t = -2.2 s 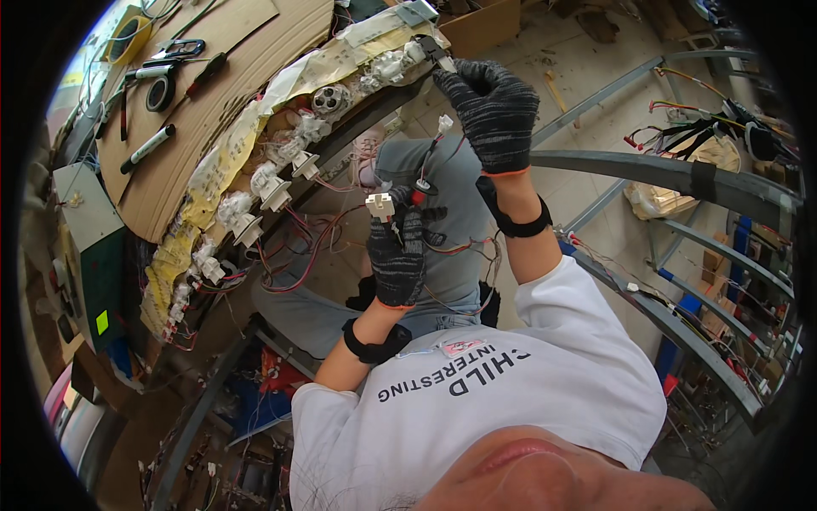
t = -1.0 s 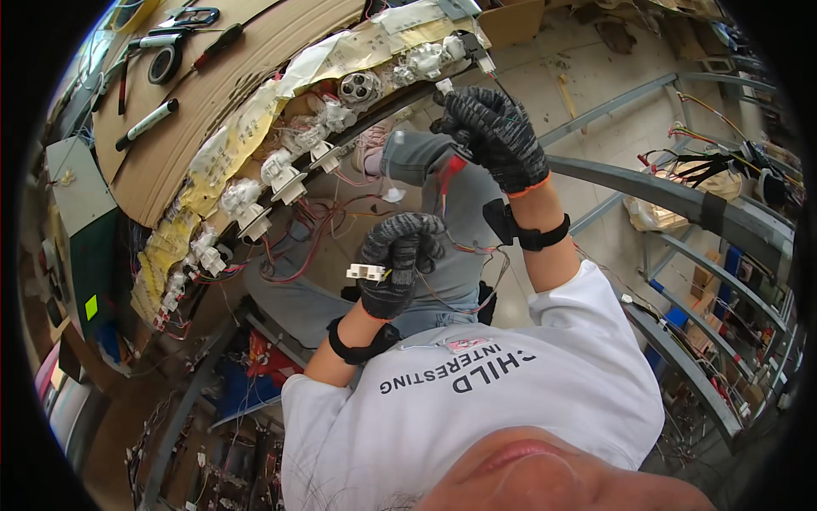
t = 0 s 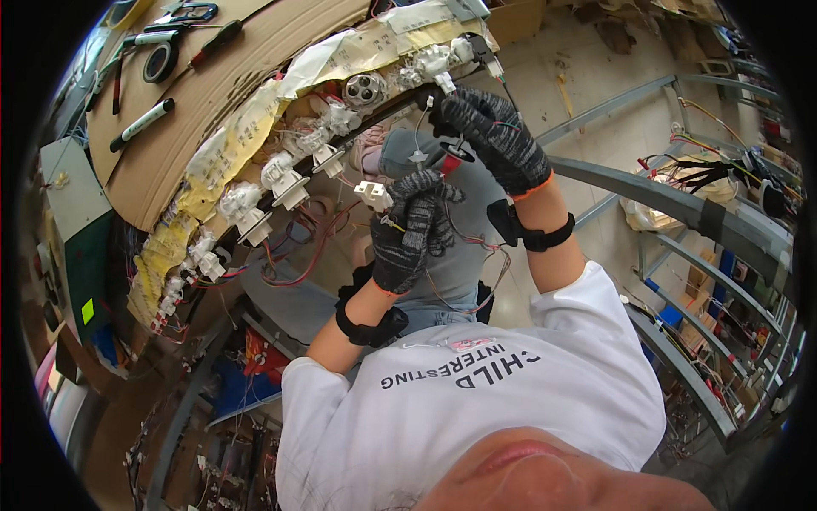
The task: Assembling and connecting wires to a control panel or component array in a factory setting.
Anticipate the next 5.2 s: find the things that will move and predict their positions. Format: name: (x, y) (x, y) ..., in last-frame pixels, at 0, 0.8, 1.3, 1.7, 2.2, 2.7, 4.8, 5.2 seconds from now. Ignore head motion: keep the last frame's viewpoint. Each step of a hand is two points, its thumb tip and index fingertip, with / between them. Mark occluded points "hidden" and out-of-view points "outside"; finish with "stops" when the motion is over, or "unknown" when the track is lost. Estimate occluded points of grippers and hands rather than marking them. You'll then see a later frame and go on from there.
multicolored wire harness with connectors: (332, 222) (327, 223) (331, 238) (318, 262) (302, 255) (296, 260) (284, 284) (294, 247)
left hand: (424, 201)/(432, 183) (392, 202)/(402, 191) (449, 212)/(439, 201) (462, 221)/(446, 183) (386, 213)/(370, 185) (420, 197)/(410, 158) (205, 275)/(205, 279) (208, 321)/(213, 321)
right hand: (451, 107)/(433, 102) (433, 95)/(422, 100) (439, 95)/(433, 90) (429, 193)/(428, 180) (365, 138)/(365, 140) (405, 106)/(400, 78) (407, 75)/(401, 38) (437, 57)/(415, 21)

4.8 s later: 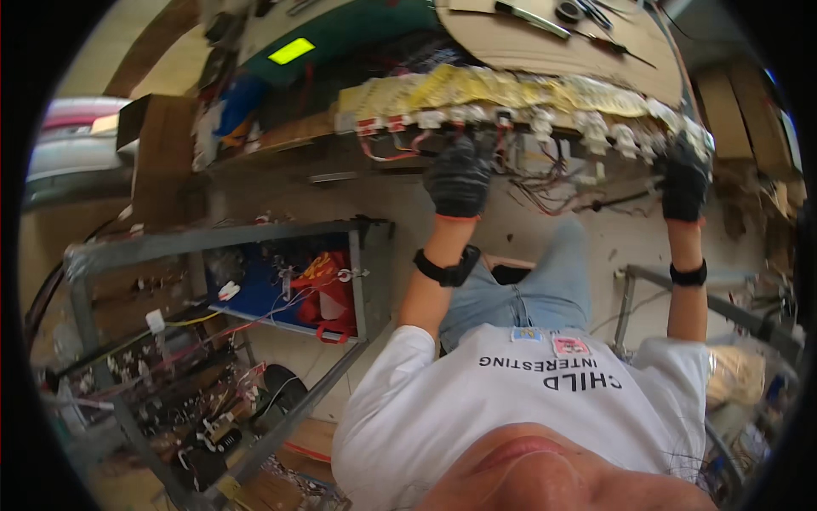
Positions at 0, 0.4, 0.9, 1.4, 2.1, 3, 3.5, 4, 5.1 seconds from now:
multicolored wire harness with connectors: (549, 198) (545, 189) (548, 192) (556, 188) (556, 188) (556, 188) (560, 198) (524, 231) (542, 281)
black and white marker pen: (532, 19) (532, 19) (532, 19) (531, 20) (558, 106) (533, 71) (591, 42) stops
left hand: (473, 139)/(463, 142) (433, 169)/(427, 176) (365, 147)/(365, 144) (501, 8)/outside (496, 214)/(497, 204) (495, 76)/(485, 55) (498, 190)/(493, 173) (389, 313)/(388, 305) (461, 349)/(467, 337)
right hand: (675, 153)/(683, 134) (687, 155)/(687, 131) (685, 153)/(689, 133) (645, 237)/(665, 210) (518, 108)/(537, 111) (514, 162)/(507, 162) (475, 176)/(481, 166) (674, 115)/(677, 100) (636, 289)/(630, 285)

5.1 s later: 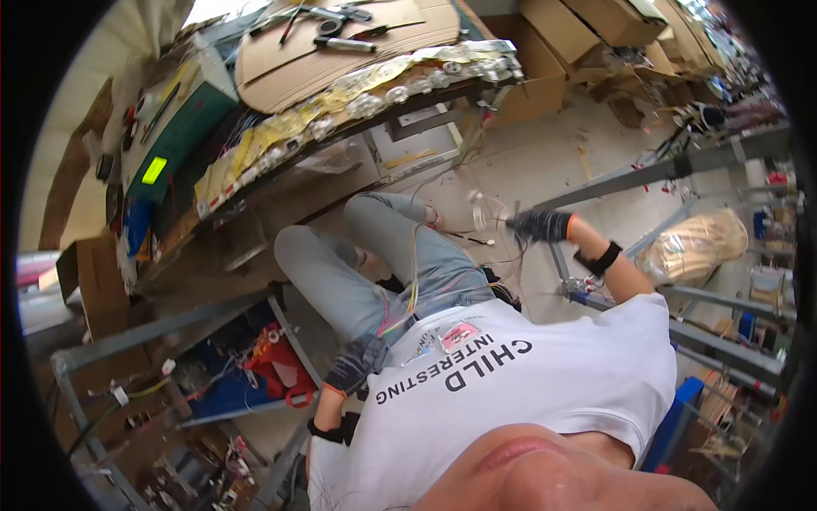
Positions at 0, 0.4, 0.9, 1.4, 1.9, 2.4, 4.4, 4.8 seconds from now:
multicolored wire harness with connectors: (416, 262) (403, 240) (437, 257) (716, 321) (796, 248) hidden hidden hidden
multicolored wire harness with connectors: hidden hidden hidden hidden hidden hidden (321, 316) (364, 252)
left hand: (379, 355)/(379, 343) (332, 277)/(335, 282) (382, 295)/(384, 294) (756, 180)/(749, 186) (746, 77)/(749, 83) (261, 195)/(247, 173) (384, 334)/(380, 321) (371, 309)/(362, 297)
right hand: (514, 219)/(507, 219) (524, 97)/(531, 96) (533, 194)/(538, 179) (693, 388)/(700, 384) (729, 403)/(734, 412) (558, 175)/(562, 162) (315, 264)/(318, 317) (393, 161)/(375, 170)

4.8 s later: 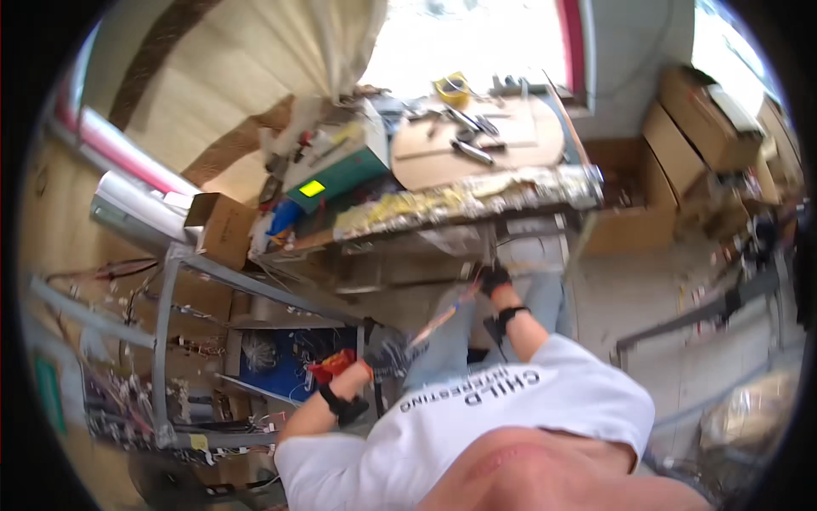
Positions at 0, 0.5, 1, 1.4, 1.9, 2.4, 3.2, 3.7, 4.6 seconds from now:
multicolored wire harness with connectors: (443, 313) (505, 326) (657, 348) (520, 369) (455, 365) (378, 364) (371, 332) (372, 329) (380, 333)
left hand: (423, 352)/(422, 342) (401, 354)/(398, 343) (383, 383)/(400, 359) (362, 438)/(382, 420) (343, 441)/(366, 428) (346, 318)/(362, 314) (366, 317)/(369, 306) (364, 314)/(375, 317) (376, 311)/(380, 319)
right hand: (499, 253)/(482, 256) (656, 273)/(651, 269) (670, 343)/(670, 323) (592, 360)/(597, 351) (454, 365)/(458, 357) (391, 363)/(385, 360) (356, 246)/(357, 248) (363, 241)/(363, 243) (374, 261)/(374, 252)

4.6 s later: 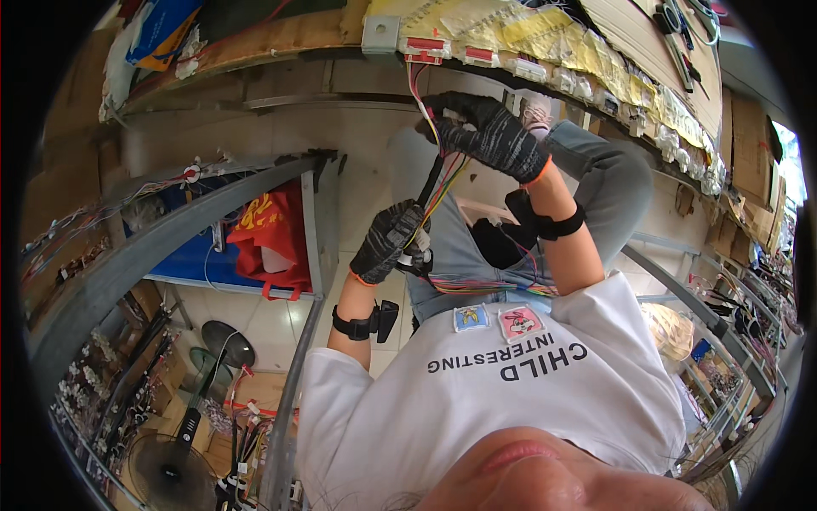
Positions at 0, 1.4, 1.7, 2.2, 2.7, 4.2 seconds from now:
multicolored wire harness with connectors: (466, 286) (483, 253) (492, 252) (495, 249) (510, 252) (546, 232)
left hand: (417, 213)/(421, 226) (457, 185)/(455, 195) (462, 182)/(459, 189) (462, 184)/(459, 184) (477, 196)/(469, 190) (511, 163)/(507, 141)
right hand: (440, 124)/(432, 99) (510, 116)/(504, 94) (520, 101)/(506, 92) (519, 98)/(505, 98) (512, 132)/(508, 120) (592, 127)/(578, 123)

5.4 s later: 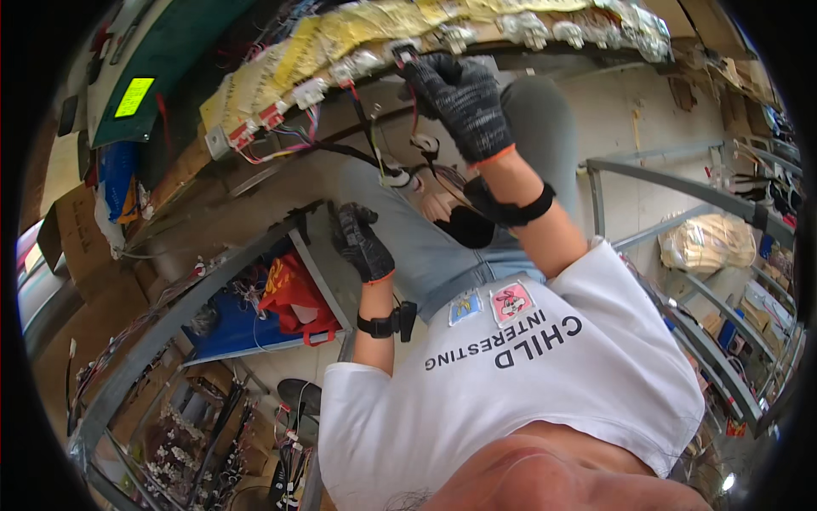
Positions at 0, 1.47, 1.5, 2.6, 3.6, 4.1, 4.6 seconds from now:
multicolored wire harness with connectors: (449, 181) (483, 154) (484, 149) (566, 141) (534, 144) (547, 136) (551, 126)
left hand: (347, 210)/(358, 207) (445, 264)/(462, 254) (449, 259)/(465, 249) (545, 162)/(558, 140) (501, 154)/(505, 131) (506, 136)/(504, 89) (529, 90)/(529, 84)
right hand: (415, 68)/(411, 75) (475, 101)/(473, 104) (476, 98)/(471, 101) (557, 172)/(547, 144) (569, 123)/(576, 112) (607, 67)/(588, 53) (563, 67)/(569, 66)

